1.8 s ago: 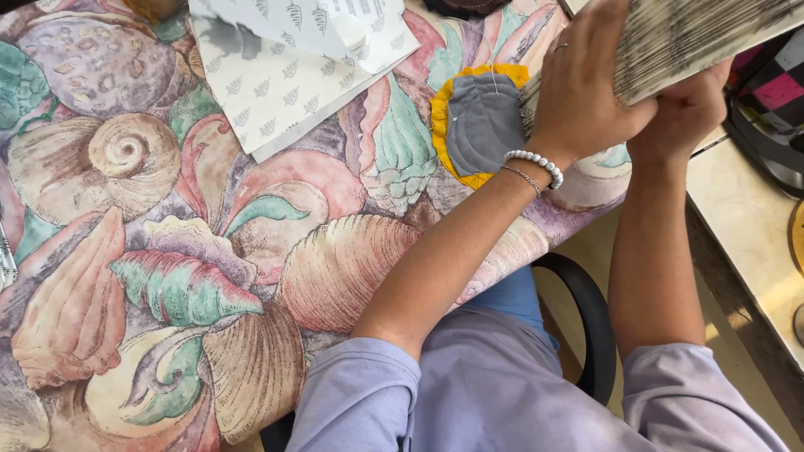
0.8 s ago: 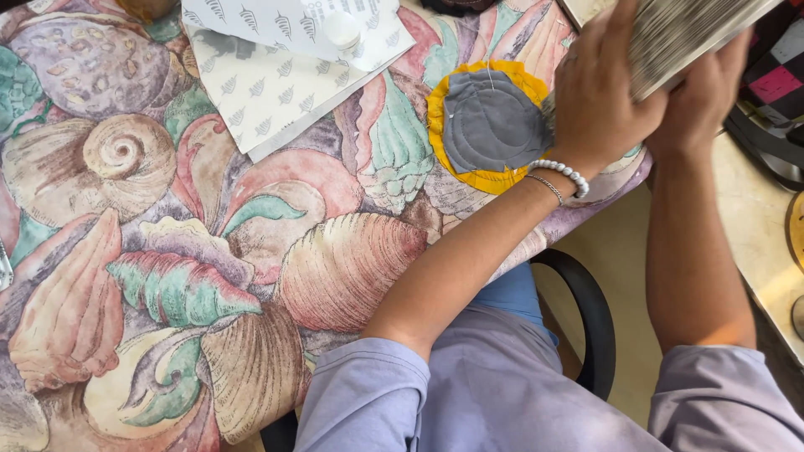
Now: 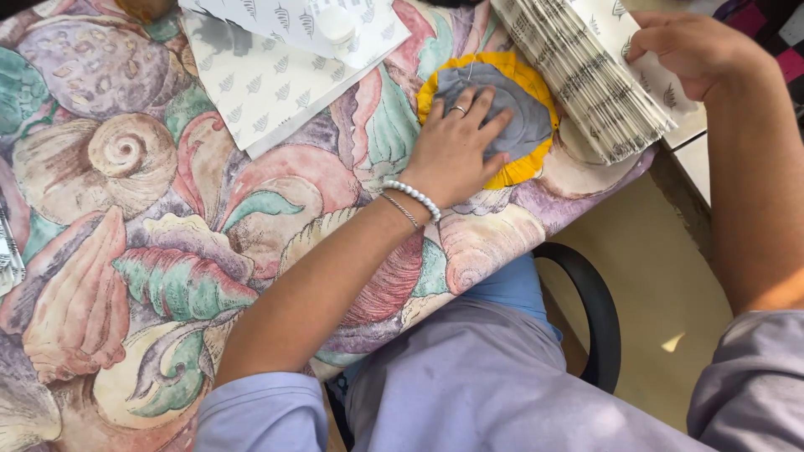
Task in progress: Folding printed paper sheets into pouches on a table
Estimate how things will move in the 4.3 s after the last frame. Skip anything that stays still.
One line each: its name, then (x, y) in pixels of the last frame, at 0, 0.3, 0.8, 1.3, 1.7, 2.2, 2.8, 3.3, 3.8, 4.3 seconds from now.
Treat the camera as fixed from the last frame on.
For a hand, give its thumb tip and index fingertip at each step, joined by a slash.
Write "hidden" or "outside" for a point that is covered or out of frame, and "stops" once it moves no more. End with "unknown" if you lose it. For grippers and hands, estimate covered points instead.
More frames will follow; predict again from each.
stack of folded paper pouches: (590, 73) (594, 77) (592, 107) (582, 102) (584, 93) (580, 85) (561, 77) stops
printed white paper sheet: (289, 25) (289, 25) (289, 25) (289, 25) (289, 25) (289, 25) (289, 25) (287, 34) (278, 47) (286, 57)
left hand: (512, 155)/(512, 110) (501, 48)/(557, 2) (533, 54)/(571, 36) (530, 54)/(567, 38) (539, 46)/(563, 39) (500, 40)/outside (277, 137)/(258, 117) (286, 138)/(271, 131) (242, 103)/(209, 89) (236, 108)/(222, 114)
right hand: (630, 57)/(601, 36) (620, 69)/(595, 52) (586, 61)/(607, 91) (551, 136)/(609, 10) (557, 136)/(610, 7) (552, 134)/outside (288, 94)/outside (296, 78)/(286, 76) (289, 77)/(286, 68) (297, 71)/(285, 47)

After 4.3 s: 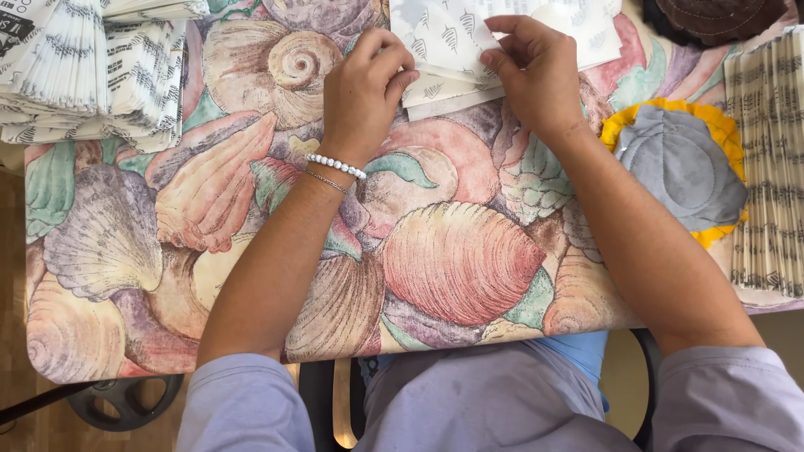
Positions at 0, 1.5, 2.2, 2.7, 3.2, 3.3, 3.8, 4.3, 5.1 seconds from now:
printed white paper sheet: (477, 35) (464, 58) (416, 52) (419, 71) (429, 92) stops
left hand: (418, 70)/(406, 72) (396, 42)/(397, 39) (302, 80)/(290, 56) (296, 96)/(293, 73) (312, 103)/(300, 92) (326, 107)/(322, 93) (297, 114)/(295, 100) (283, 109)/(295, 102) (302, 105)/(307, 90)
right hand: (486, 54)/(487, 27) (473, 66)/(492, 18) (489, 60)/outside (503, 81)/(528, 23) (508, 79)/(527, 45) (508, 81)/(528, 51) (502, 86)/(524, 54) (501, 91)/(521, 57) (506, 104)/(521, 75)

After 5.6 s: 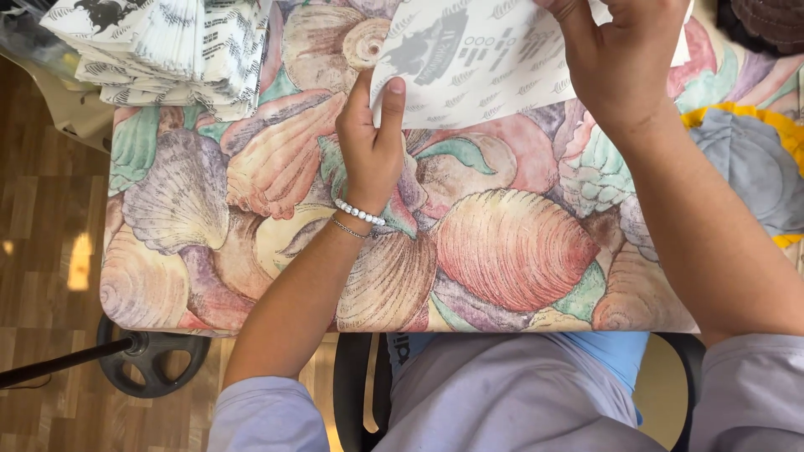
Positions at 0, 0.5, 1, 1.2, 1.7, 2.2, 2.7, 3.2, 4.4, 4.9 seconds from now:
printed white paper sheet: (490, 60) (479, 110) (485, 212) (483, 235) (490, 227) (476, 241) (484, 228) (483, 221) (493, 244) (490, 241)
left hand: (398, 84)/(400, 64) (406, 141)/(405, 156) (412, 166)/(415, 150) (414, 174)/(413, 174) (403, 178)/(407, 181) (394, 180)/(401, 179) (396, 186)/(397, 187) (370, 167)/(379, 169) (442, 251)/(430, 183) (452, 239)/(433, 176)

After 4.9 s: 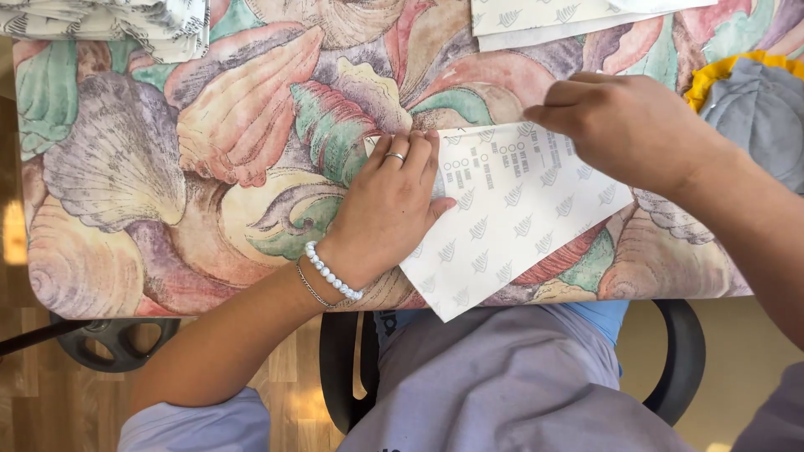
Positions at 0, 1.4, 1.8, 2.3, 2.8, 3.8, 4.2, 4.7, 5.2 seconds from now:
printed white paper sheet: (496, 207) (503, 203) (502, 209) (495, 208) (484, 210) (491, 205) (524, 193) (672, 68) (577, 121)
left hand: (453, 205)/(433, 132) (455, 204)/(469, 128) (455, 204)/(465, 129) (452, 199)/(455, 127) (443, 183)/(460, 131) (443, 180)/(452, 128) (506, 175)/(498, 111) (526, 137)/(516, 106) (479, 252)/(467, 167)
right hand: (589, 114)/(526, 114) (582, 137)/(527, 124) (618, 126)/(594, 127) (512, 150)/(494, 126) (502, 144)/(493, 142) (547, 149)/(530, 132) (610, 142)/(603, 134) (671, 126)/(730, 14) (654, 122)/(665, 43)

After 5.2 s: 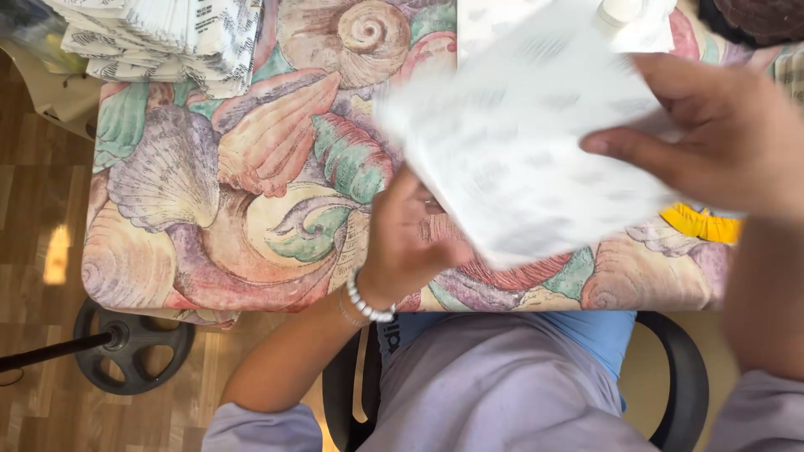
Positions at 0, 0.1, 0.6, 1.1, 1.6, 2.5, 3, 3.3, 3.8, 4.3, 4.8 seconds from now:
printed white paper sheet: (528, 138) (568, 209) (524, 189) (520, 192) (523, 166) (550, 184) stops
left hand: (448, 236)/(444, 176) (354, 209)/(402, 147) (430, 170)/(429, 147) (412, 168)/(426, 162) (410, 169)/(420, 163) (438, 243)/(449, 233) (435, 239)/(442, 238) (440, 238)/(443, 238) (437, 241)/(440, 239) (440, 242)/(437, 248) (441, 243)/(444, 239)
right hand: (593, 142)/(595, 82) (602, 173)/(563, 141) (520, 148)/(513, 143) (510, 148)/(488, 139) (480, 240)/(473, 231) (485, 252)/(473, 238) (513, 236)/(498, 228) (532, 232)/(513, 224) (557, 232)/(536, 223) (575, 227)/(558, 219) (559, 224)/(552, 222)

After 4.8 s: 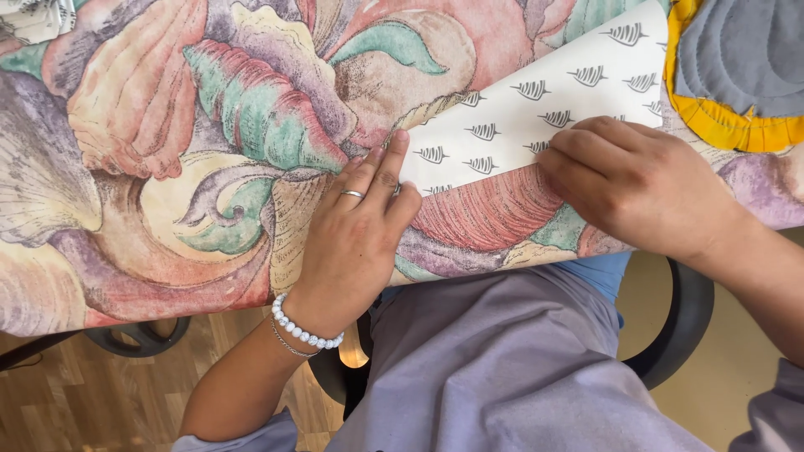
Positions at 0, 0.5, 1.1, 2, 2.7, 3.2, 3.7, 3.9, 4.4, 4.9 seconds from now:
printed white paper sheet: (534, 113) (531, 118) (537, 99) (524, 116) (519, 114) (522, 109) (526, 124) (557, 110) outside hidden
left hand: (400, 207)/(404, 199) (398, 200)/(406, 195) (411, 207)/(422, 168) (444, 190)/(467, 183) (450, 173)/(472, 155) (450, 171)/(473, 148) (463, 115)/(463, 95) (513, 89)/(482, 101) outside/(749, 25) outside
right hand: (553, 161)/(544, 159) (565, 165)/(540, 155) (448, 152)/(424, 123) (586, 153)/(574, 136) (552, 126)/(522, 88) outside/(695, 9) (502, 88)/(520, 70) (542, 77)/(573, 71) outside unknown

